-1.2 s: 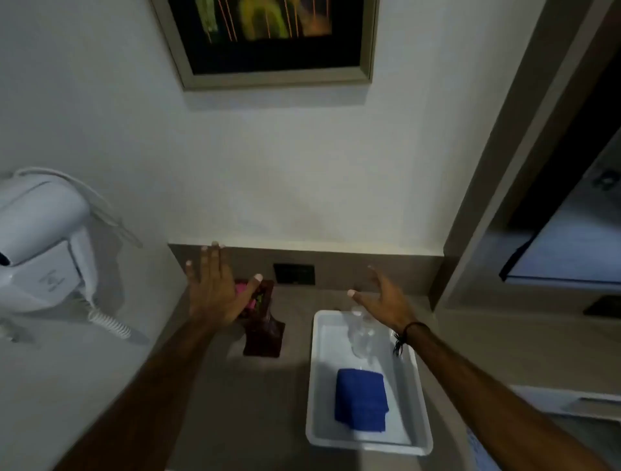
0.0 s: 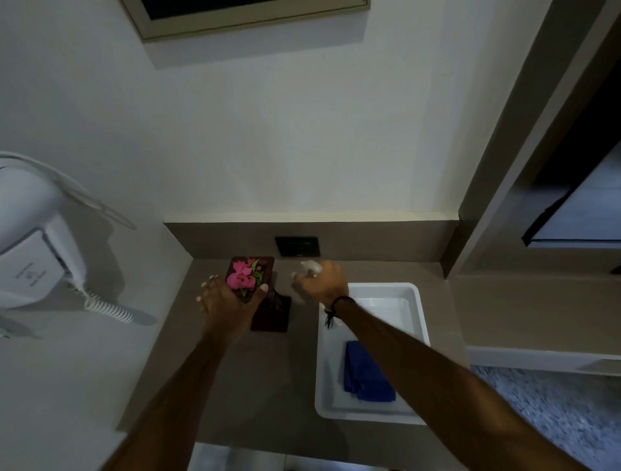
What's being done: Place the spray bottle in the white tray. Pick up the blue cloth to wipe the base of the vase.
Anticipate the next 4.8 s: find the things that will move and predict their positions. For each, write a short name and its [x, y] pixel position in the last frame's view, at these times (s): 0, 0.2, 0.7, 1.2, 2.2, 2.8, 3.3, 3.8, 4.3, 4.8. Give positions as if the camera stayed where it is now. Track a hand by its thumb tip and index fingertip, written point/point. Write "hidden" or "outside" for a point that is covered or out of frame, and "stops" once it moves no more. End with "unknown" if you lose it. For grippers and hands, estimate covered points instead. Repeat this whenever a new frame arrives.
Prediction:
clear spray bottle: [308, 280] [353, 283] [369, 294] stops
blue cloth: [367, 373] [367, 373] [367, 373] [367, 377] [289, 288] [283, 300] [277, 289] [289, 296] [274, 294] [318, 333]
left hand: [263, 288]/[218, 276] [263, 288]/[216, 276] [264, 289]/[216, 276] [264, 289]/[215, 278] [264, 289]/[218, 275] [264, 289]/[218, 274] [264, 290]/[218, 276] [265, 290]/[219, 275] [263, 288]/[218, 277] [309, 297]/[303, 282]
right hand: [297, 274]/[308, 283] [337, 259]/[339, 269] [356, 278]/[364, 269] [364, 362]/[379, 352] [287, 308]/[287, 295] [284, 315]/[285, 301] [277, 288]/[280, 276] [283, 314]/[285, 303] [282, 292]/[283, 286] [335, 325]/[324, 308]

